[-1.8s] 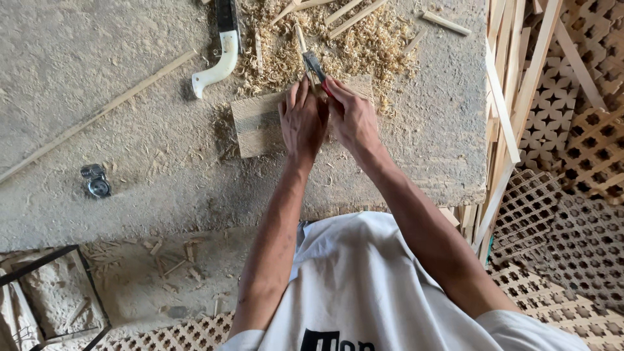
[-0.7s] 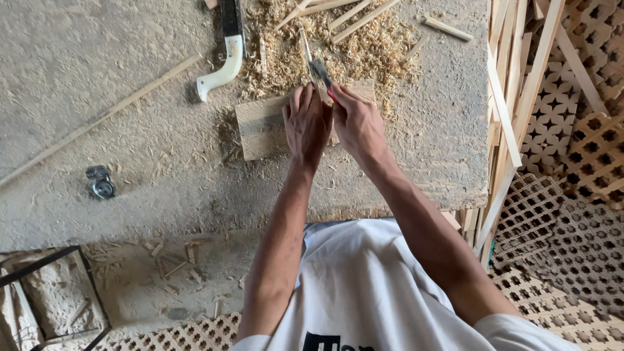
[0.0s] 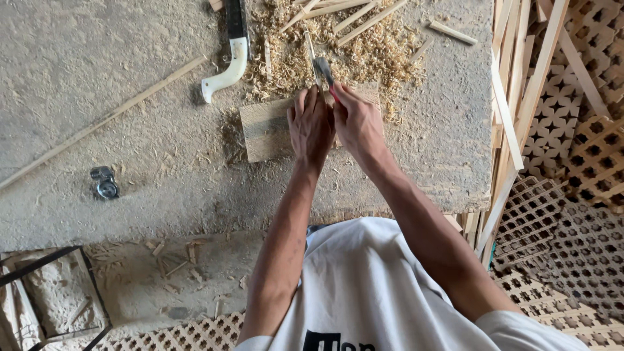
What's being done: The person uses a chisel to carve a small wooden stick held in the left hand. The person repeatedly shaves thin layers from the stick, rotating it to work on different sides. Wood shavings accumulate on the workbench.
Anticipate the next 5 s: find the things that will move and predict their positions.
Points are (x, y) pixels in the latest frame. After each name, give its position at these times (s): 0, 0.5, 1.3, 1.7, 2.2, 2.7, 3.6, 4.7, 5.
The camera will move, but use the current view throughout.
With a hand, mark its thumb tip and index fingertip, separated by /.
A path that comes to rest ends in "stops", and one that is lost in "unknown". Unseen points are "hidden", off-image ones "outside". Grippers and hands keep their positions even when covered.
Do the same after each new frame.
red-handled chisel: (331, 83) (331, 80) (333, 77) (352, 81) (332, 83) (326, 78) (321, 68) (318, 58) (317, 50)
left hand: (326, 104)/(322, 96) (327, 103)/(321, 98) (329, 104)/(323, 96) (328, 104)/(323, 104) (325, 102)/(319, 96) (325, 104)/(315, 81) (325, 105)/(318, 89) (328, 103)/(322, 104) (325, 104)/(321, 102)
right hand: (337, 103)/(330, 81) (341, 107)/(335, 85) (336, 87)/(327, 70) (360, 106)/(351, 85) (341, 107)/(332, 84) (338, 104)/(329, 81) (331, 93)/(321, 69) (329, 79)/(319, 60) (327, 73)/(318, 53)

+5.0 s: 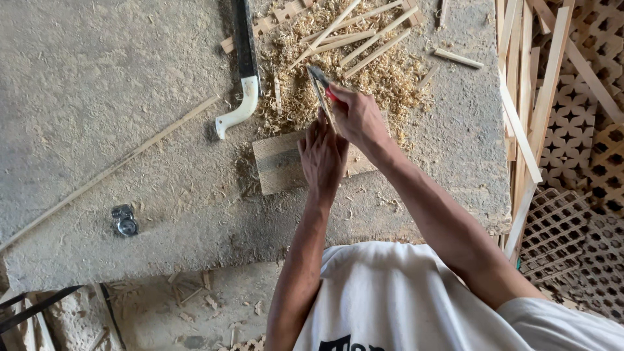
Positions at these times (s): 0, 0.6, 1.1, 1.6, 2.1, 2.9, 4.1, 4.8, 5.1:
red-handled chisel: (327, 88) (326, 101) (363, 142) (345, 135) (345, 132) (348, 134) (349, 134) (345, 128) (346, 130)
left hand: (337, 137)/(333, 135) (338, 135)/(332, 132) (337, 137)/(334, 149) (334, 139)/(332, 148) (338, 134)/(333, 144) (341, 135)/(335, 147) (335, 138)/(331, 142) stops
right hand: (338, 109)/(328, 91) (340, 124)/(328, 105) (375, 168)/(369, 147) (355, 158)/(351, 141) (355, 156)/(348, 137) (361, 158)/(356, 139) (360, 157)/(353, 138) (356, 152)/(348, 133) (357, 154)/(350, 134)

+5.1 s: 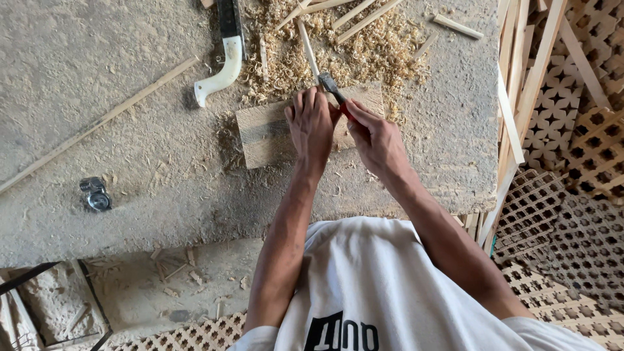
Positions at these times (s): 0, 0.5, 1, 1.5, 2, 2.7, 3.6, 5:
red-handled chisel: (340, 99) (336, 93) (348, 100) (340, 97) (336, 88) (341, 87) (341, 84) (329, 52)
right hand: (351, 127)/(344, 104) (347, 116)/(339, 95) (357, 126)/(352, 104) (350, 124)/(344, 103) (345, 116)/(336, 93) (350, 116)/(341, 94) (350, 109)/(338, 88) (337, 79)/(327, 60)

